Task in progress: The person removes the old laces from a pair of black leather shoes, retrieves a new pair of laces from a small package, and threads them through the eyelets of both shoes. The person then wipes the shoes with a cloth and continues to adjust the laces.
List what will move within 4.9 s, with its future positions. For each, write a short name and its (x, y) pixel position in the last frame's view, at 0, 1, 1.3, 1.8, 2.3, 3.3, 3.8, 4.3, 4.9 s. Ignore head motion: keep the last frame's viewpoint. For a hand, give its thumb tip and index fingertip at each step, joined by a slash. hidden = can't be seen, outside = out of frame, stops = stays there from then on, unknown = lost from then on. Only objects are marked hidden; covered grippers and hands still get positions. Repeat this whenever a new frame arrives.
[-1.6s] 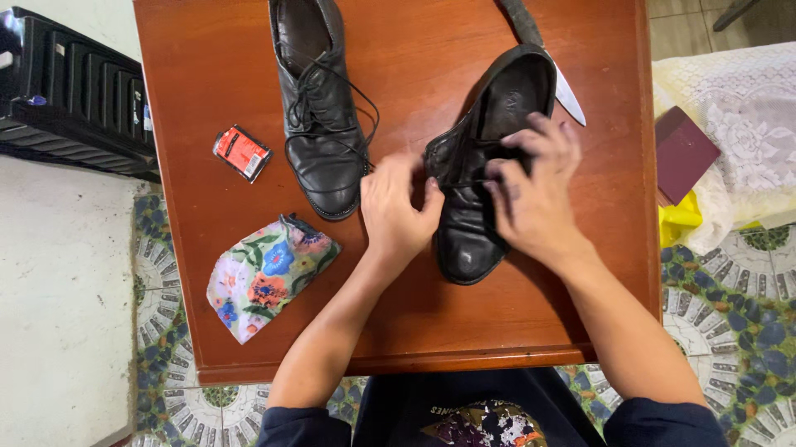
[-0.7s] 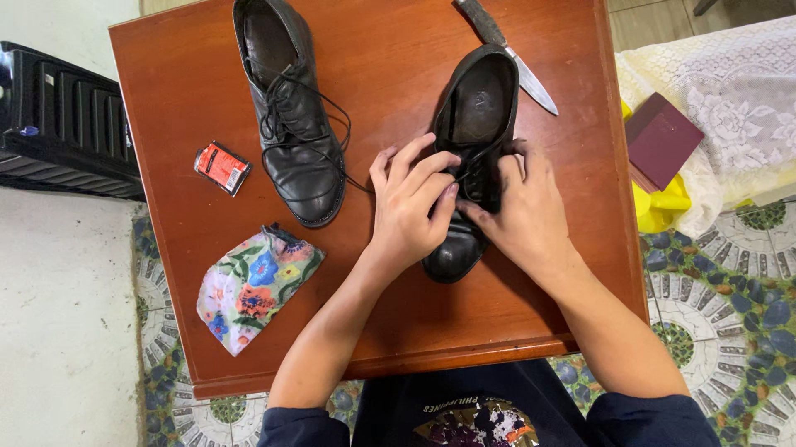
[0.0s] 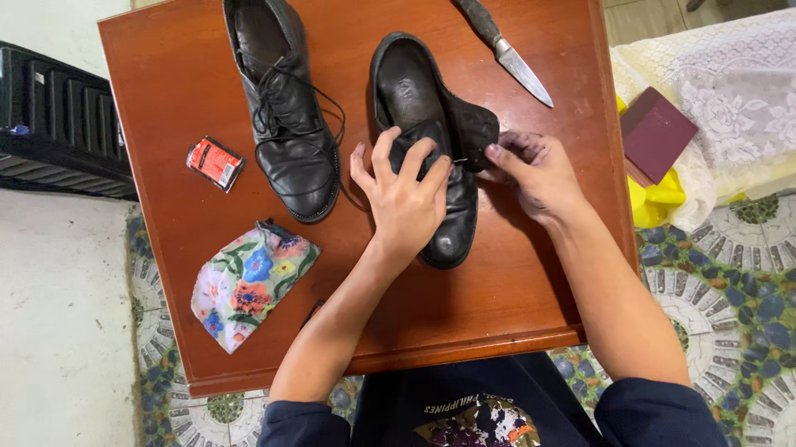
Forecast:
black leather shoe, unlaced: (429, 147) (424, 150) (422, 151) (419, 157) (415, 163) (409, 163) (412, 165) (411, 167) (417, 169)
black shoelace: (458, 161) (465, 163) (357, 203) (357, 205) (356, 206) (355, 208) (504, 153) (510, 174) (445, 189)
left hand: (447, 169)/(446, 162) (445, 179)/(454, 164) (443, 179)/(453, 163) (445, 173)/(452, 161) (460, 178)/(458, 148) (449, 181)/(453, 153) (440, 181)/(445, 159) (443, 182)/(450, 150) (384, 215)/(398, 214)
right hand: (493, 152)/(489, 146) (484, 150)/(476, 146) (484, 155)/(475, 144) (469, 172)/(465, 149) (476, 172)/(472, 159) (463, 184)/(465, 168) (631, 124)/(628, 113) (663, 101)/(670, 100) (465, 200)/(476, 171)

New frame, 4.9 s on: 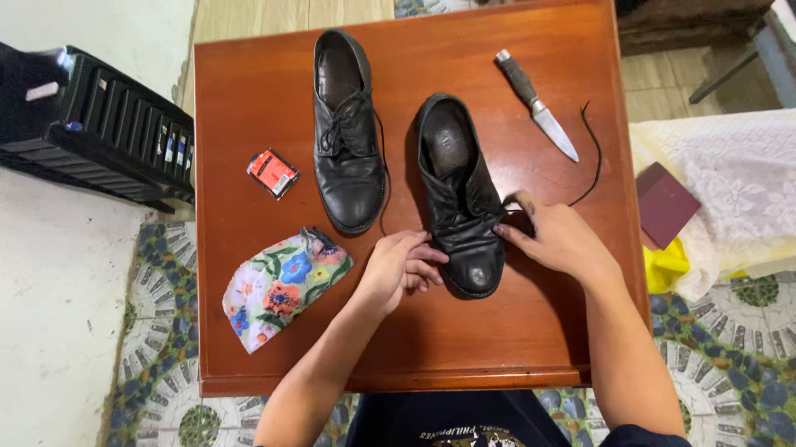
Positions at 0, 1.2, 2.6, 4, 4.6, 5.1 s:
black leather shoe, unlaced: (460, 195) (466, 221) (460, 168) (462, 183) (462, 183) (442, 196)
black shoelace: (479, 219) (500, 214) (482, 195) (473, 201) (464, 210) (433, 231)
left hand: (419, 235)/(430, 237) (302, 4)/outside (478, 194)/(485, 166) (378, 133)/(395, 94) outside outside
right hand: (498, 229)/(509, 206) outside (491, 201)/(498, 190) (625, 168)/(614, 141) outside outside

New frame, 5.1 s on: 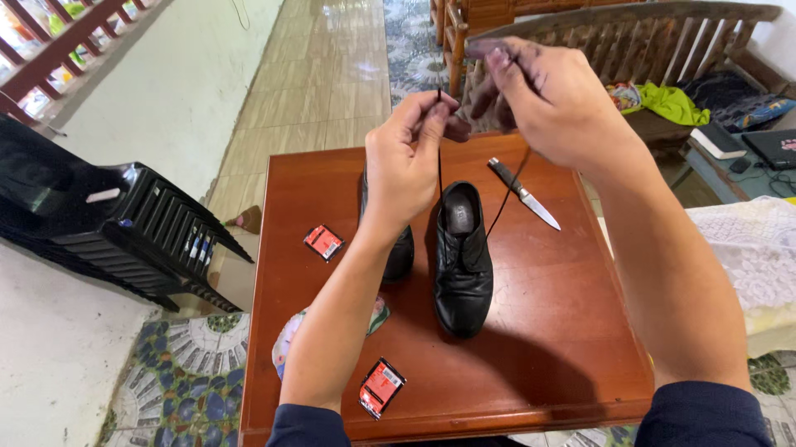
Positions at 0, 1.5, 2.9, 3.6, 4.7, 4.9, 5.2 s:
black leather shoe, unlaced: (461, 258) (445, 262) (465, 250) (464, 252) (451, 257) (450, 256) (443, 259)
black shoelace: (466, 271) (404, 272) (476, 260) (509, 186) (466, 261) stops
left hand: (444, 105)/(452, 100) (170, 252)/(181, 252) (480, 45)/(481, 27) (469, 118)/(479, 113) (462, 264)/(461, 259) (464, 259)/(464, 254) (463, 256)/(464, 253)
right hand: (495, 63)/(478, 59) (425, 276)/(424, 264) (504, 25)/(484, 25) (532, 107)/(505, 96) (473, 265)/(485, 248) (475, 264)/(485, 247) (474, 266)/(479, 251)

